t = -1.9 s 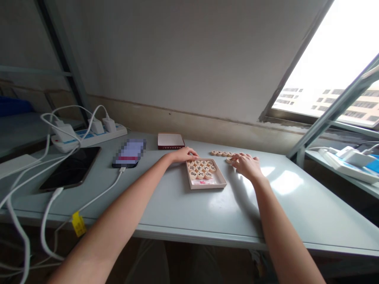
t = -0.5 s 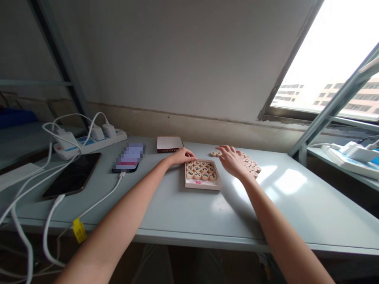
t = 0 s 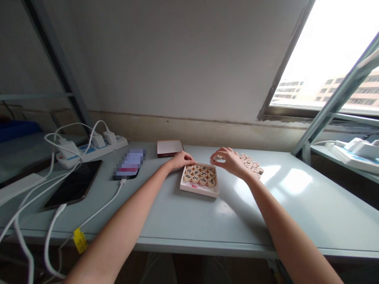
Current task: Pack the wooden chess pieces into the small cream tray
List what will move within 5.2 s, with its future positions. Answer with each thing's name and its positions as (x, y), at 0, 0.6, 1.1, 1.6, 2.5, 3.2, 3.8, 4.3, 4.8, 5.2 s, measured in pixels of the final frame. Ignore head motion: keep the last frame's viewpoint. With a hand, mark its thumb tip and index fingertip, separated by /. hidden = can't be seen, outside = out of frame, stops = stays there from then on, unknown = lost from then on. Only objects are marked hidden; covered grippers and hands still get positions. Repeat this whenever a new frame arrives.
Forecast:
small cream tray: (200, 180) (199, 181) (192, 185) (194, 182) (197, 174) stops
round wooden chess piece: (213, 161) (208, 167) (185, 180) stops
round wooden chess piece: hidden hidden (219, 156) (219, 156) (206, 164) (197, 177) stops
round wooden chess piece: hidden hidden (224, 156) (224, 156) (224, 156) (224, 156) (222, 160) (221, 164) (205, 177) (203, 180)
right hand: (212, 162)/(212, 161) (208, 168)/(207, 168) (191, 182)/(185, 180) (190, 178)/(190, 180) (208, 168)/(206, 163) (203, 178)/(202, 179) (208, 169)/(206, 168) (221, 162)/(221, 161) (209, 180)/(203, 174) (209, 181)/(206, 175)

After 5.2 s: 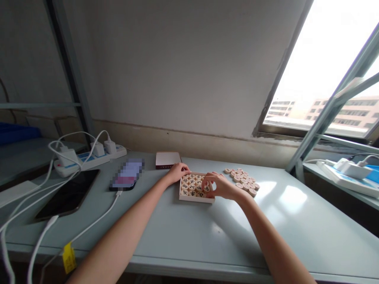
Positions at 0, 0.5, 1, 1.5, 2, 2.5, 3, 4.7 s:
small cream tray: (196, 189) (196, 187) (195, 187) (196, 188) (202, 193) stops
round wooden chess piece: (227, 170) (227, 170) (213, 176) (208, 193) (213, 200) stops
round wooden chess piece: hidden hidden hidden hidden hidden (227, 174) (218, 179) (191, 178)
left hand: (190, 171)/(190, 173) (189, 171)/(189, 174) (190, 171)/(189, 173) (191, 171)/(190, 174) (189, 167)/(186, 172) (192, 171)/(188, 174) (193, 173)/(187, 178) (196, 178)/(191, 180)
right hand: (206, 195)/(202, 189) (232, 175)/(227, 170) (215, 178)/(215, 176) (212, 195)/(208, 190) (230, 172)/(228, 168) (229, 175)/(228, 175) (219, 176)/(219, 177) (200, 181)/(199, 177)

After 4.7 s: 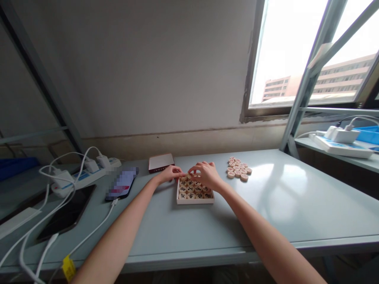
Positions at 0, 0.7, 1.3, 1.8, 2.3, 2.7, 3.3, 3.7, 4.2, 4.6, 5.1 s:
round wooden chess piece: hidden hidden hidden (208, 167) (197, 175) stops
round wooden chess piece: hidden hidden hidden hidden hidden (231, 174) (204, 176) stops
round wooden chess piece: hidden hidden hidden hidden hidden hidden hidden hidden (228, 164) (211, 164) (183, 181)
left hand: (187, 175)/(183, 178) (186, 175)/(183, 178) (186, 176)/(183, 179) (184, 177)/(185, 177) (184, 180)/(185, 178) (184, 180)/(184, 177) (184, 180)/(185, 178) (184, 180)/(185, 178) (183, 181)/(184, 178) (182, 181)/(185, 178) (183, 184)/(186, 177)
right hand: (191, 177)/(190, 174) (214, 173)/(212, 167) (226, 170)/(223, 166) (207, 169)/(207, 167) (199, 176)/(197, 171) (234, 178)/(230, 176) (205, 177)/(202, 171) (212, 169)/(211, 165) (230, 166)/(230, 168) (210, 166)/(211, 164) (194, 173)/(192, 170)

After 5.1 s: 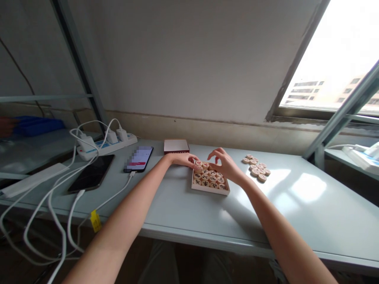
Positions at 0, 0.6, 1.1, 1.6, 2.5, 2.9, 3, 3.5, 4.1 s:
round wooden chess piece: (245, 160) (231, 164) (205, 168) stops
round wooden chess piece: hidden hidden (248, 156) (245, 159) (241, 163) (215, 167) (215, 168) (214, 169) (213, 172)
left hand: (199, 171)/(201, 165) (199, 171)/(201, 165) (199, 170)/(201, 165) (198, 169)/(201, 163) (196, 169)/(200, 163) (197, 171)/(200, 164) (197, 170)/(200, 164) (197, 170)/(200, 164) (190, 167)/(184, 169)
right hand: (211, 162)/(209, 159) (231, 161)/(232, 163) (208, 173)/(206, 168) (231, 159)/(231, 154) (239, 160)/(239, 162) (216, 172)/(213, 167) (216, 173)/(213, 168) (216, 171)/(213, 163) (251, 161)/(248, 163)

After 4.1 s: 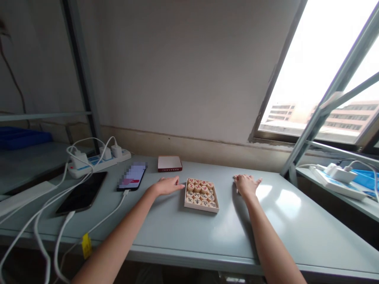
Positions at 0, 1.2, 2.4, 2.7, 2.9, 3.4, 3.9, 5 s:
small cream tray: (201, 196) (208, 181) stops
round wooden chess piece: (236, 179) (217, 178) (216, 176) (216, 176) (216, 176) (216, 176) (216, 176) hidden
round wooden chess piece: hidden hidden hidden (235, 183) (233, 185) (207, 178) stops
round wooden chess piece: hidden hidden hidden hidden hidden (248, 182) (244, 180) (213, 178)
left hand: (183, 185)/(177, 187) (195, 178)/(194, 182) (199, 174)/(195, 181) (199, 173)/(195, 180) (201, 175)/(194, 182) stops
right hand: (237, 178)/(235, 180) (219, 177)/(218, 176) (224, 172)/(221, 169) (235, 182)/(234, 181) (235, 188)/(230, 182) (209, 179)/(205, 173) (242, 177)/(242, 178) (213, 179)/(212, 175)

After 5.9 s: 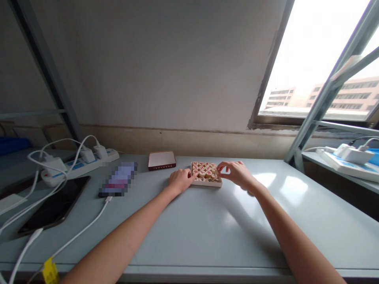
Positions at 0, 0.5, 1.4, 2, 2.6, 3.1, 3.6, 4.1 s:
round wooden chess piece: hidden hidden (241, 182) (241, 182) (220, 171) (203, 177) stops
round wooden chess piece: hidden hidden (237, 187) (237, 187) (237, 187) (234, 186) (231, 184) (215, 173)
right hand: (218, 173)/(219, 171) (225, 169)/(224, 167) (199, 176)/(202, 174) (237, 174)/(244, 178) (219, 172)/(220, 172) (202, 177)/(205, 177) (237, 189)/(233, 184) (217, 175)/(217, 173)

